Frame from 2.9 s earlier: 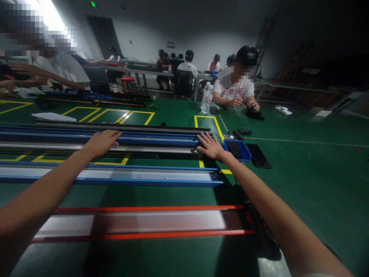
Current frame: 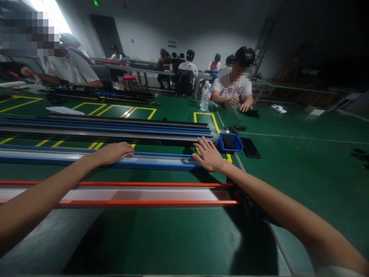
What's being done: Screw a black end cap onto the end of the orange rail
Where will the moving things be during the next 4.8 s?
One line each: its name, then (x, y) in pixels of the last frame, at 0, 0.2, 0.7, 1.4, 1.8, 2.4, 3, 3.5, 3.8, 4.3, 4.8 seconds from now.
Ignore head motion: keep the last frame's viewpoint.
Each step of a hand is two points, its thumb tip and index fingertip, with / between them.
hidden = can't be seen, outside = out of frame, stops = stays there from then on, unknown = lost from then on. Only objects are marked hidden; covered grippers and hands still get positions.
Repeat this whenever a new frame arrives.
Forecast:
blue rail: (110, 159) (111, 159) (110, 159) (113, 157) (114, 155) (115, 153) (115, 152) (116, 152) (115, 151) (114, 149) (115, 146)
left hand: (133, 154)/(132, 157) (132, 154)/(131, 157) (131, 152)/(132, 155) (132, 150)/(133, 154) (134, 148)/(134, 152) (135, 147)/(136, 150) (137, 146)/(137, 149) (138, 145)/(138, 147) (139, 144)/(140, 140) (140, 142)/(141, 138) (141, 140)/(140, 136)

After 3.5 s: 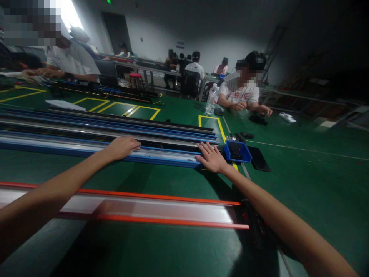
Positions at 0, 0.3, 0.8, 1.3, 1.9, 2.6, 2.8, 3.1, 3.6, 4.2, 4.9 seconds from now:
blue rail: (114, 152) (113, 151) (113, 148) (113, 146) (114, 144) (116, 147) stops
orange rail: (120, 207) (120, 207) (120, 207) (120, 207) (120, 207) (127, 205) (127, 204) (123, 201) (122, 198) (126, 196) (109, 201)
left hand: (138, 147)/(138, 149) (139, 146)/(141, 142) (140, 144)/(141, 139) (142, 142)/(141, 137) (146, 142)/(145, 136) (186, 231)/(185, 199) (187, 227)/(184, 197) (187, 223)/(185, 195) (188, 219)/(183, 193) stops

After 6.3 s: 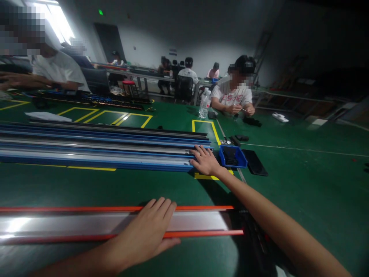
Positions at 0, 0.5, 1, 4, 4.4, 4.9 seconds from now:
orange rail: (111, 224) (107, 210) (104, 199) (68, 200) (61, 199) (61, 199)
black end cap: hidden hidden hidden (230, 153) (232, 152) (200, 180)
left hand: (178, 239)/(176, 208) (169, 228)/(172, 197) (171, 217)/(173, 190) (107, 215)/(124, 183) (150, 220)/(161, 188) (153, 218)/(162, 188)
right hand: (190, 160)/(190, 151) (190, 160)/(191, 152) (191, 160)/(191, 151) (229, 151)/(234, 153) (233, 147)/(236, 147) (205, 175)/(207, 179)

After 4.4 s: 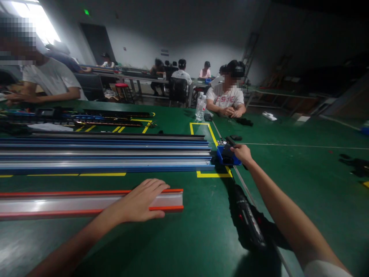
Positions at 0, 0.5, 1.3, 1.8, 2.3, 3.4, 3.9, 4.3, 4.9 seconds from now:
black end cap: (229, 152) (203, 179) (199, 191) (197, 188) (201, 183) (200, 185) (203, 185) (202, 185) (205, 182)
left hand: (164, 215)/(170, 188) (166, 213)/(170, 188) (167, 214)/(169, 187) (167, 213)/(169, 188) (167, 213)/(169, 187) (167, 212)/(169, 187) (167, 211)/(169, 187) (184, 203)/(184, 187) (198, 183)/(196, 185)
right hand: (230, 147)/(232, 147) (207, 174)/(209, 177) (206, 198)/(201, 190) (205, 188)/(194, 180) (205, 185)/(198, 181) (205, 186)/(200, 186) (214, 184)/(197, 180) (212, 184)/(198, 179) (206, 184)/(198, 180)

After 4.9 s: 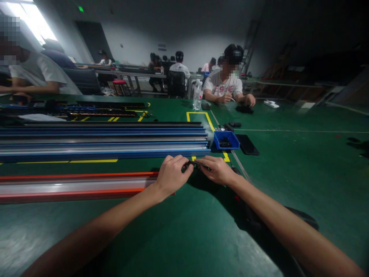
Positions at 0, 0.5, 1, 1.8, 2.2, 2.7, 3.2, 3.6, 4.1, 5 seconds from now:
orange rail: (75, 188) (75, 188) (75, 188) (75, 188) (75, 188) (75, 188) (75, 188) (63, 190) (64, 193) (63, 199)
black end cap: (199, 164) (201, 160) (202, 160) (178, 163) (181, 171) (195, 163) (180, 173) (173, 179) (171, 183) (169, 190)
left hand: (191, 164)/(189, 167) (193, 170)/(191, 173) (190, 163)/(192, 164) (162, 174)/(162, 177) (162, 176)/(159, 180) (158, 176)/(158, 181) (157, 180)/(156, 178) (162, 195)/(152, 178) (162, 196)/(153, 176) (158, 203)/(150, 186)
right hand: (200, 166)/(191, 162) (203, 162)/(203, 166) (203, 162)/(204, 166) (179, 166)/(182, 168) (184, 173)/(186, 175) (197, 167)/(198, 165) (188, 171)/(185, 173) (178, 188)/(167, 175) (165, 205)/(163, 179) (161, 210)/(164, 187)

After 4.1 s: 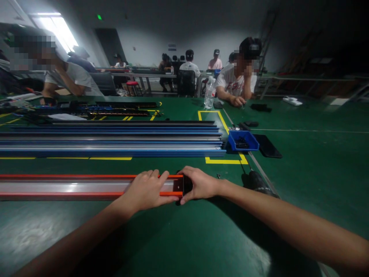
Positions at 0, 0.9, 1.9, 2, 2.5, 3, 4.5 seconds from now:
orange rail: (85, 188) (84, 194) (87, 196) (91, 196) (89, 196) (75, 197) (89, 195)
black end cap: (185, 185) (183, 192) (184, 194) (183, 195) (177, 196) (174, 193) (175, 199)
black cordless drill: (266, 194) (266, 194) (266, 194) (266, 194) (280, 223) hidden (226, 177)
small screw: (219, 176) (219, 176) (219, 176) (219, 176) (219, 176) (219, 176) (175, 177)
left hand: (176, 197)/(166, 176) (173, 205)/(164, 186) (189, 204)/(188, 183) (186, 204)/(188, 183) (179, 204)/(182, 183) (182, 202)/(182, 174) (173, 172)/(174, 185)
right hand: (180, 208)/(176, 180) (175, 212)/(178, 188) (305, 237)/(277, 190) (305, 240)/(278, 198) (307, 228)/(283, 207) unknown

